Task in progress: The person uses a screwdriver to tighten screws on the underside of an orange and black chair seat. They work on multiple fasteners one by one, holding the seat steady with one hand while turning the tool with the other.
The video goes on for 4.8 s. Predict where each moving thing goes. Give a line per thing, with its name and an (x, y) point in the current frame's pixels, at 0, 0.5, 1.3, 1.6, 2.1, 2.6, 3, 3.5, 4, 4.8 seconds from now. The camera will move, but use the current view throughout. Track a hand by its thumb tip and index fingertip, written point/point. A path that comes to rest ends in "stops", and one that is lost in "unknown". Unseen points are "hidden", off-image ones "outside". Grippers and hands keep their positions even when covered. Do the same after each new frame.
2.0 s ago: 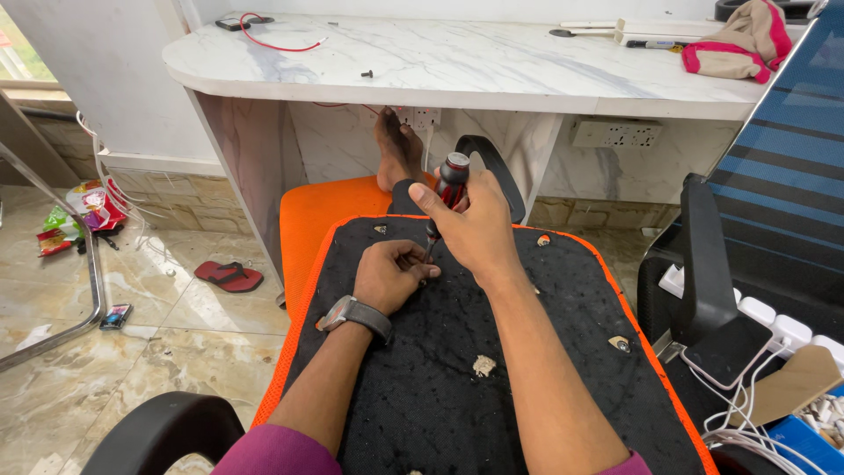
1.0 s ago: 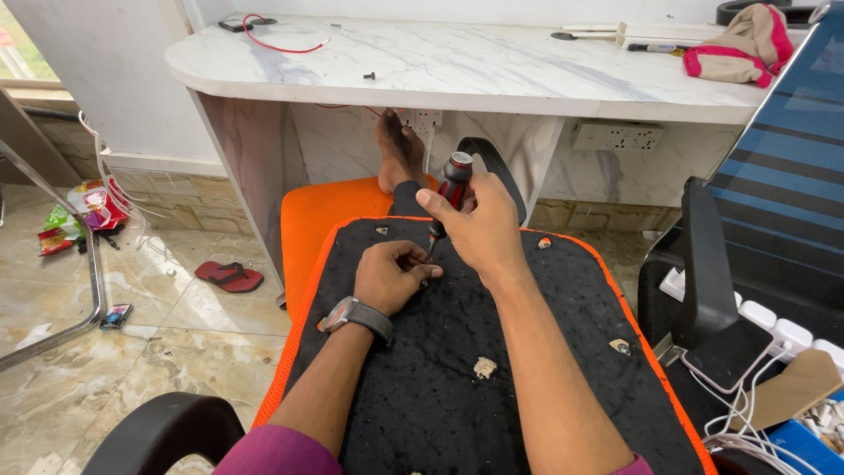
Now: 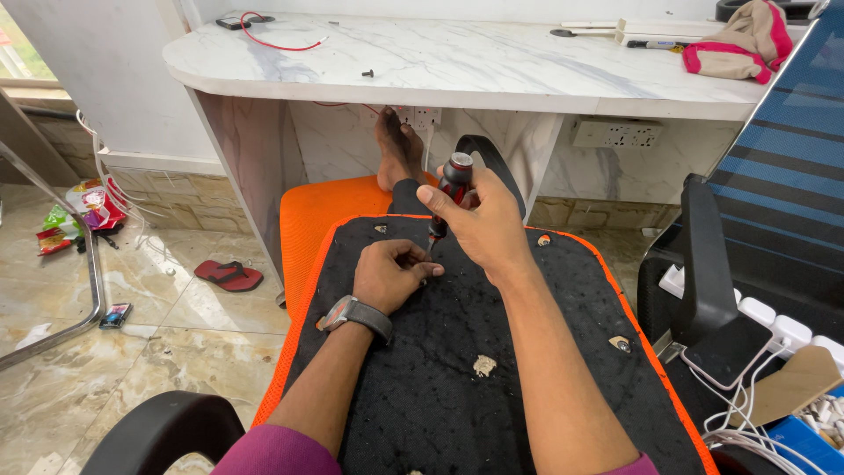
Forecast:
right hand: (425, 193)/(440, 188) (422, 198)/(439, 190) (427, 195)/(433, 164) (423, 195)/(431, 181) (418, 199)/(438, 192) (423, 203)/(445, 186) (423, 201)/(443, 186) (428, 196)/(444, 185) (429, 191)/(440, 176) (431, 188)/(439, 176)

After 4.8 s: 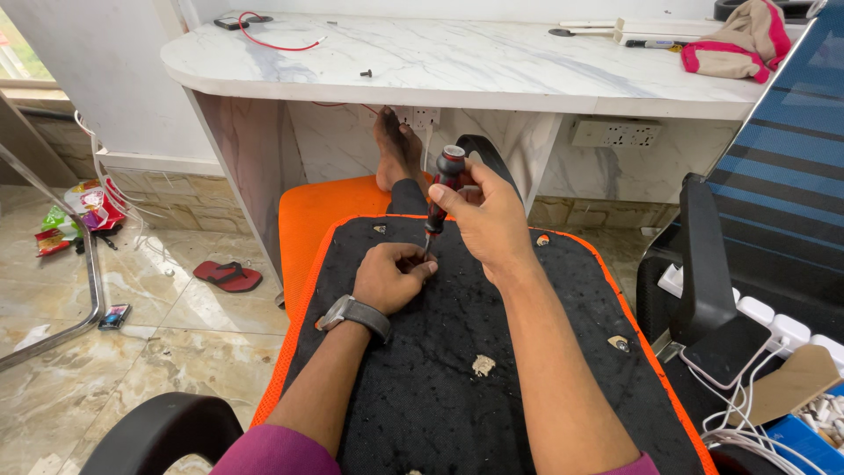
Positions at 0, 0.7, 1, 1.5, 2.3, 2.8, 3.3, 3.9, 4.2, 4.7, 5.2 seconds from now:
left hand: (433, 267)/(430, 262) (432, 266)/(427, 261) (432, 266)/(428, 263) (437, 271)/(423, 264) (433, 276)/(425, 268) (428, 273)/(429, 268) (437, 279)/(428, 271) (425, 279)/(429, 275) (427, 274)/(423, 279) (427, 285)/(422, 272) (441, 279)/(422, 275)
right hand: (430, 188)/(438, 176) (423, 195)/(431, 177) (423, 199)/(432, 177) (424, 196)/(443, 163) (419, 198)/(434, 158) (411, 203)/(432, 181) (435, 192)/(444, 175) (435, 188)/(443, 171) (413, 196)/(425, 184) (432, 187)/(444, 191) (415, 201)/(428, 188)

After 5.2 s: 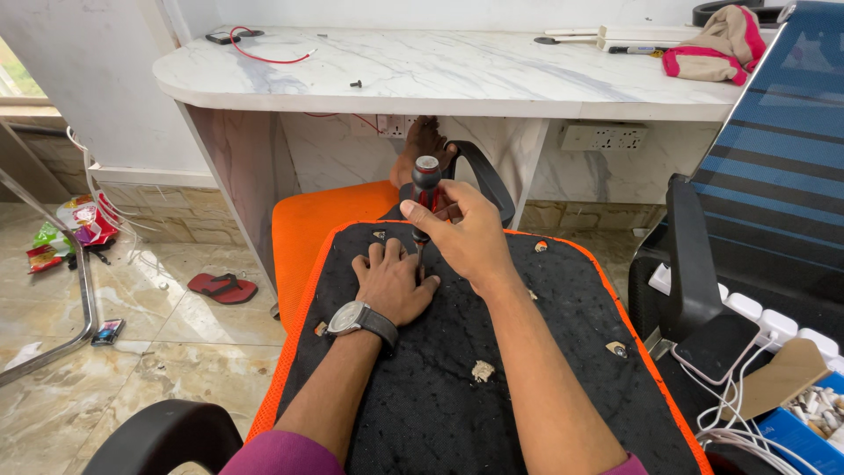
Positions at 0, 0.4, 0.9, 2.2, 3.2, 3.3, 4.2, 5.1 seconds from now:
red and black screwdriver: (425, 205) (435, 195) (451, 201) (445, 196) (446, 198) (451, 203) (444, 198) (445, 199)
left hand: (435, 285)/(416, 282) (429, 274)/(429, 268) (426, 271)/(433, 262) (432, 272)/(430, 269) (429, 269)/(435, 262) (434, 278)/(426, 270) (431, 269)/(434, 261) (429, 271)/(433, 259)
right hand: (407, 207)/(420, 194) (430, 194)/(435, 176) (436, 192)/(443, 185) (439, 193)/(443, 177) (430, 200)/(438, 187) (426, 203)/(444, 191) (431, 206)/(443, 181) (431, 208)/(444, 184)

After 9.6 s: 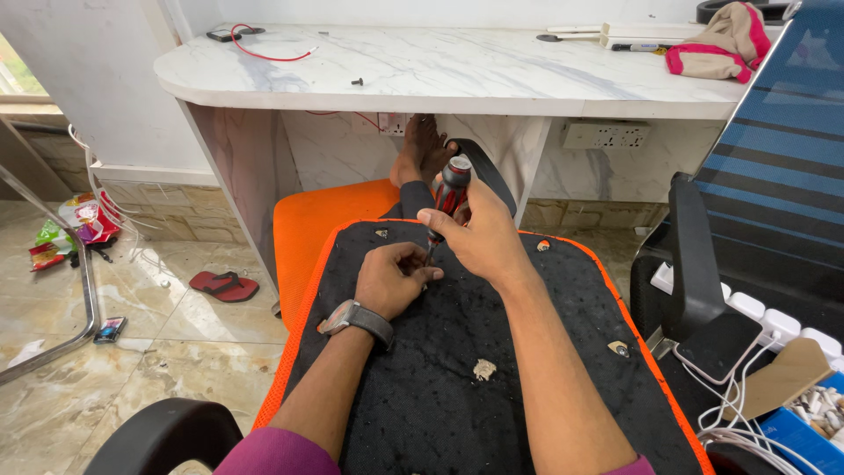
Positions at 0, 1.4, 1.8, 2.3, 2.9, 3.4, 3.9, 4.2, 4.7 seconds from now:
left hand: (436, 275)/(425, 268) (431, 271)/(426, 263) (429, 263)/(435, 258) (434, 269)/(431, 264) (436, 275)/(423, 270) (435, 273)/(424, 265) (428, 268)/(426, 262) (430, 267)/(432, 256) (407, 240)/(406, 234)
right hand: (421, 216)/(440, 189) (423, 211)/(441, 193) (425, 212)/(442, 187) (425, 210)/(438, 194) (424, 210)/(454, 214) (426, 206)/(449, 170) (429, 200)/(442, 196) (436, 203)/(441, 185) (432, 211)/(444, 177)

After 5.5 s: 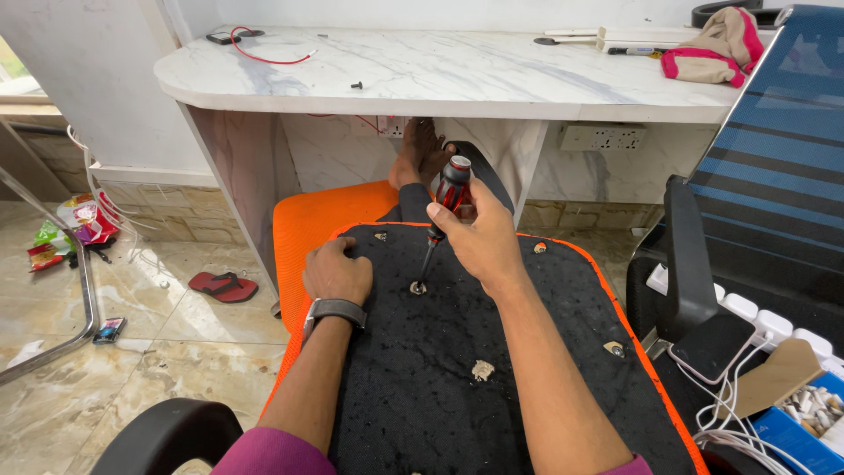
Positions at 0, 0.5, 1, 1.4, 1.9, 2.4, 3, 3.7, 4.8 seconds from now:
left hand: (354, 263)/(352, 243) (362, 268)/(338, 243) (367, 268)/(358, 253) (369, 268)/(360, 253) (421, 287)/(421, 276) (424, 288)/(419, 280) (424, 291)/(416, 284) (426, 278)/(422, 274) (422, 282)/(421, 274)
right hand: (431, 207)/(443, 185) (436, 210)/(443, 183) (426, 210)/(432, 186) (418, 216)/(435, 186) (417, 217)/(432, 208) (412, 217)/(430, 212) (421, 217)/(443, 210) (417, 221)/(427, 204) (427, 212)/(435, 197)

